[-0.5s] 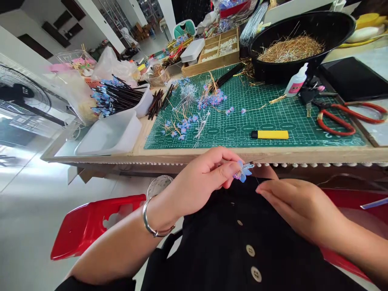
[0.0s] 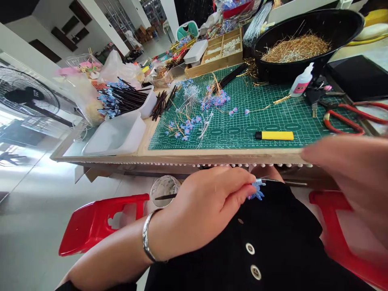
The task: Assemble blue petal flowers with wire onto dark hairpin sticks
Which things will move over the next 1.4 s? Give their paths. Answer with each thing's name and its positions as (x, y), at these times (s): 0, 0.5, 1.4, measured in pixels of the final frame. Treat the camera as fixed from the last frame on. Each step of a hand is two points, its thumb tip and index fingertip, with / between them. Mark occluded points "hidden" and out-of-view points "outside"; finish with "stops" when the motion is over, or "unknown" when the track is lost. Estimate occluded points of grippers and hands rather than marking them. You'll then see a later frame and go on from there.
dark hairpin stick with blue flower: (256, 188) (244, 160) (250, 180)
left hand: (253, 189)/(256, 190) (243, 153)/(253, 149) (254, 171)/(244, 182)

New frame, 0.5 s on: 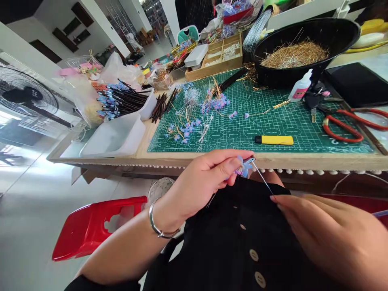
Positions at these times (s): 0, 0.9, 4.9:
dark hairpin stick with blue flower: (244, 166) (251, 187) (230, 159)
left hand: (244, 159)/(253, 155) (255, 177)/(245, 189) (252, 150)/(237, 149)
right hand: (292, 214)/(276, 208) (268, 181)/(264, 176) unknown

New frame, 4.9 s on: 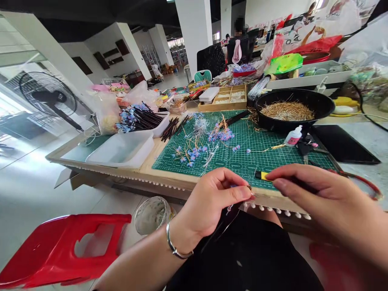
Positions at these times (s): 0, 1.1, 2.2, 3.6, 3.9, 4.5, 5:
dark hairpin stick with blue flower: (238, 194) (251, 202) (238, 191) (242, 195) (243, 207) (236, 212) (237, 203)
left hand: (257, 190)/(243, 186) (275, 214)/(257, 203) (251, 189)/(242, 187) (261, 198)/(246, 193) (262, 201)/(249, 195) (256, 192)/(247, 188) (253, 176)/(245, 174)

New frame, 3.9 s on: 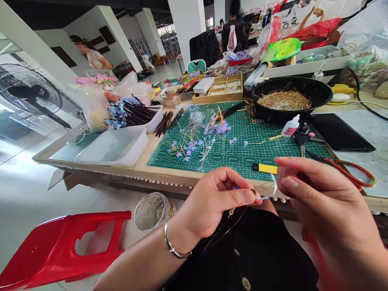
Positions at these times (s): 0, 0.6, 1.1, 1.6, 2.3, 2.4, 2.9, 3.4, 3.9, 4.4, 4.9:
dark hairpin stick with blue flower: (241, 202) (234, 209) (234, 198) (236, 202) (208, 205) (198, 196) (219, 192) (246, 198) (257, 190) (249, 174) (257, 173)
red-handled scissors: (343, 169) (343, 169) (343, 169) (343, 169) (343, 169) (343, 169) (343, 169) (343, 169) (343, 169) (328, 168) (313, 198)
left hand: (261, 196)/(247, 190) (255, 186)/(245, 183) (251, 169)/(243, 167) (247, 183)/(240, 183) (209, 180)/(208, 183) (199, 171)/(199, 174) (225, 172)/(222, 174) (257, 182)/(257, 180) (257, 190)/(253, 191) (248, 173)/(243, 177) (258, 172)/(251, 177)
right hand: (278, 176)/(274, 164) (276, 164)/(272, 166) (242, 195)/(241, 200) (262, 212)/(248, 205) (258, 289)/outside (260, 267)/(257, 276) (277, 158)/(281, 156) (256, 185)/(252, 188) (267, 182)/(265, 185) (330, 172)/(328, 167) (319, 199)/(289, 206)

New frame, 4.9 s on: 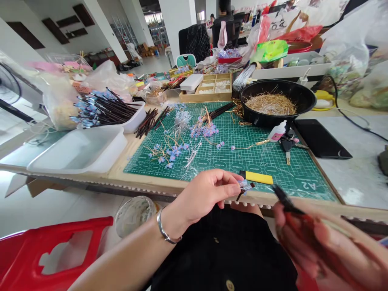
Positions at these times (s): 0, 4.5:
dark hairpin stick with blue flower: (243, 188) (186, 180)
yellow lighter: (256, 177) (231, 195)
left hand: (244, 188)/(237, 192) (172, 204)/(186, 207)
right hand: (308, 222)/(276, 224) (213, 202)/(221, 206)

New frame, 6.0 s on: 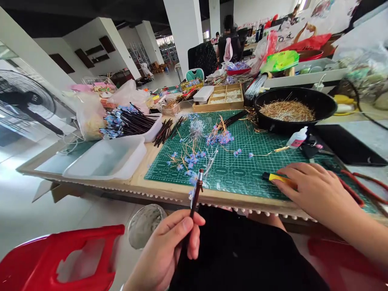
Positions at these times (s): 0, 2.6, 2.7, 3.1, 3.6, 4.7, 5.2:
dark hairpin stick with blue flower: (196, 196) (224, 214) (223, 215) (226, 217) (208, 193) (236, 223) (232, 225)
yellow lighter: (279, 179) (261, 186) stops
white glue bottle with pink label: (297, 138) hidden hidden hidden (338, 140) (258, 153) (258, 153)
left hand: (194, 215)/(202, 224) (218, 250)/(228, 261) (218, 250)/(228, 263) (220, 250)/(230, 266) (198, 222)/(207, 226) (204, 215)/(212, 208) (203, 220)/(210, 214)

